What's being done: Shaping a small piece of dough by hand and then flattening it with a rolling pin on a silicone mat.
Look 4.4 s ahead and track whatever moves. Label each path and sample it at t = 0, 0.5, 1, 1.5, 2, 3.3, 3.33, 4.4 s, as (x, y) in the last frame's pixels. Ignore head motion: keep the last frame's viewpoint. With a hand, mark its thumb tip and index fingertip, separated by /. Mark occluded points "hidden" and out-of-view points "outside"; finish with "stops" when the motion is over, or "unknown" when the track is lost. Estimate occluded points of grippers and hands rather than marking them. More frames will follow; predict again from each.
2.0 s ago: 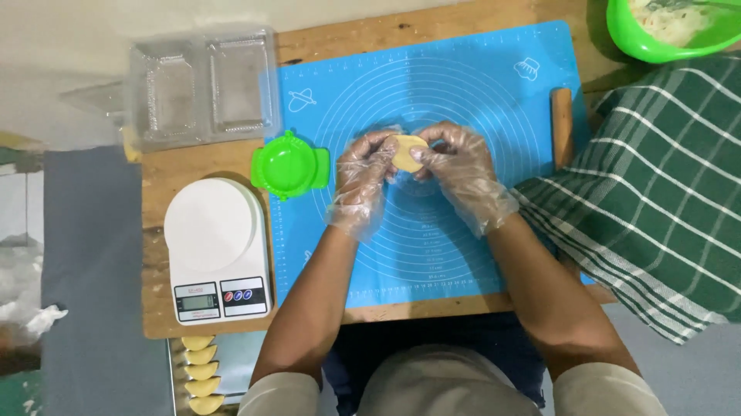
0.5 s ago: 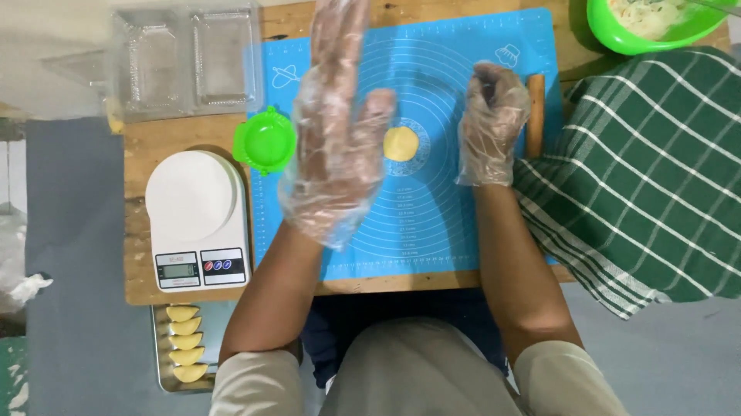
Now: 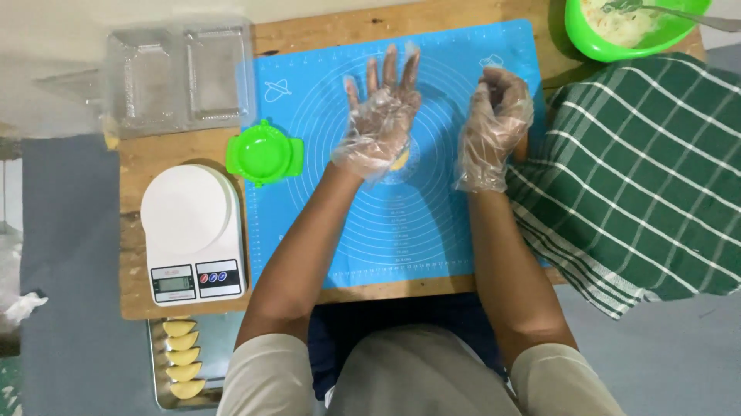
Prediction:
wooden rolling pin: (521, 148) (518, 117) (516, 91) (412, 120) (365, 151) (387, 143) (387, 143) (394, 171)
left hand: (429, 101)/(420, 59) (439, 134)/(441, 91) (399, 175)/(396, 134) (373, 136)/(353, 92) (298, 124)/(299, 125) (350, 142)/(344, 129) (351, 144)/(345, 127) (360, 188)/(356, 172)
right hand: (486, 88)/(485, 72) (507, 91)/(520, 68) (513, 102)/(509, 88) (401, 106)/(399, 85) (401, 168)/(416, 128) (414, 135)/(420, 99) (415, 136)/(420, 99) (422, 197)/(428, 149)

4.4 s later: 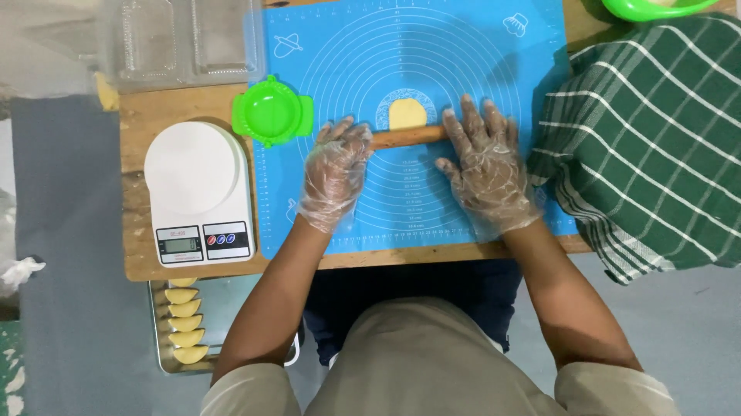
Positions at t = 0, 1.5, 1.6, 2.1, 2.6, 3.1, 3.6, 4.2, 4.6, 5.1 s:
wooden rolling pin: (409, 136) (406, 97) (406, 94) (408, 82) (413, 97) (415, 115) (419, 132) (417, 155) (405, 108) (406, 128)
left hand: (371, 154)/(368, 136) (383, 72)/(371, 35) (382, 65)/(370, 28) (389, 79)/(370, 75) (391, 109)/(374, 91) (385, 116)/(389, 90) (379, 136)/(389, 113) (376, 164)/(371, 139) (372, 114)/(362, 93) (366, 140)/(370, 113)
right hand: (438, 162)/(448, 112) (427, 64)/(440, 21) (426, 60)/(441, 15) (442, 37)/(461, 15) (444, 49)/(461, 10) (439, 97)/(449, 58) (440, 143)/(458, 98) (447, 166)/(464, 135) (441, 78)/(456, 42) (439, 121)/(453, 74)

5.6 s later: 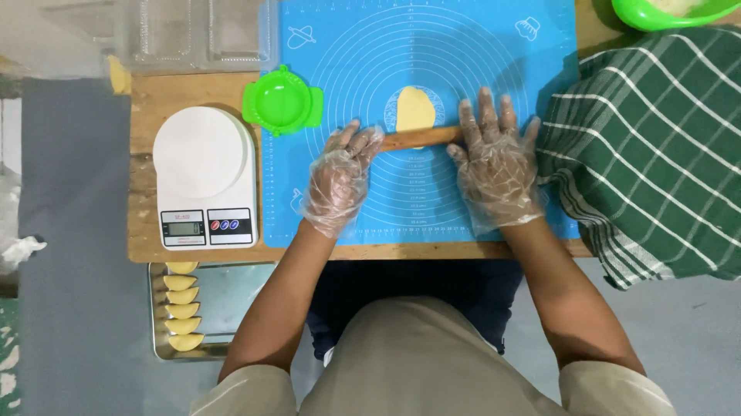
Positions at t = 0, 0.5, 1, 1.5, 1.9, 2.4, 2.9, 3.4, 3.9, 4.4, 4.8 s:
wooden rolling pin: (418, 138) (428, 141) (431, 114) (429, 93) (427, 85) (423, 82) (418, 122) (412, 104) (411, 94) (420, 79) (421, 88)
left hand: (371, 157)/(383, 139) (387, 141)/(383, 130) (405, 111)/(397, 71) (403, 69)/(395, 31) (407, 59)/(390, 42) (401, 99)/(376, 78) (388, 119)/(380, 85) (384, 64)/(375, 21) (380, 46)/(375, 0) (401, 65)/(390, 35) (393, 102)/(381, 75)
right hand: (452, 147)/(465, 104) (466, 145)/(476, 109) (458, 101)/(475, 55) (449, 54)/(465, 17) (448, 36)/outside (463, 22)/outside (443, 93)/(458, 54) (436, 63)/(458, 22) (435, 46)/(461, 7) (451, 13)/outside (457, 19)/outside

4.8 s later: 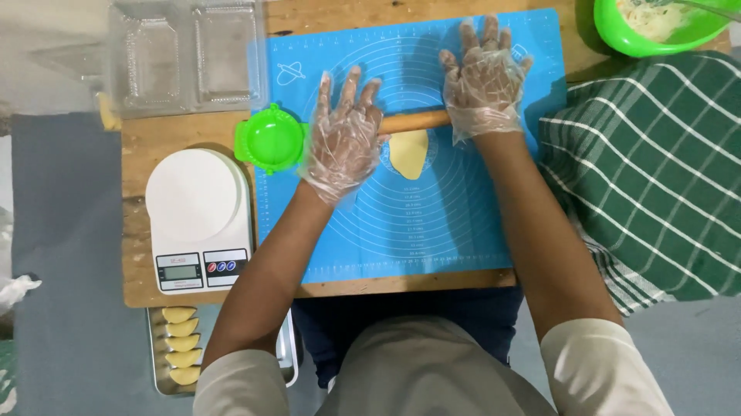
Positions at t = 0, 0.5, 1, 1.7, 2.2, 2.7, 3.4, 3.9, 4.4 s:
small piece of yellow dough: (408, 149) (408, 149) (408, 149) (408, 149) (416, 147) (412, 151) (477, 114) (416, 137) (414, 137)
wooden rolling pin: (415, 121) (421, 145) (427, 163) (426, 186) (485, 55) (513, 50) (550, 52) (534, 51) (466, 54)
left hand: (386, 137)/(374, 111) (398, 146)/(395, 114) (395, 170)/(405, 146) (370, 163)/(378, 145) (414, 126)/(409, 102) (412, 120)/(413, 122) (446, 94)/(441, 104) (399, 138)/(399, 135) (377, 134)/(376, 118)
right hand: (447, 54)/(467, 21) (440, 109)/(453, 66) (448, 152)/(457, 111) (456, 199)/(463, 172) (498, 107)/(517, 67) (501, 87)/(505, 76) (531, 88)/(532, 72) (517, 88)/(517, 81) (493, 101)/(498, 80)

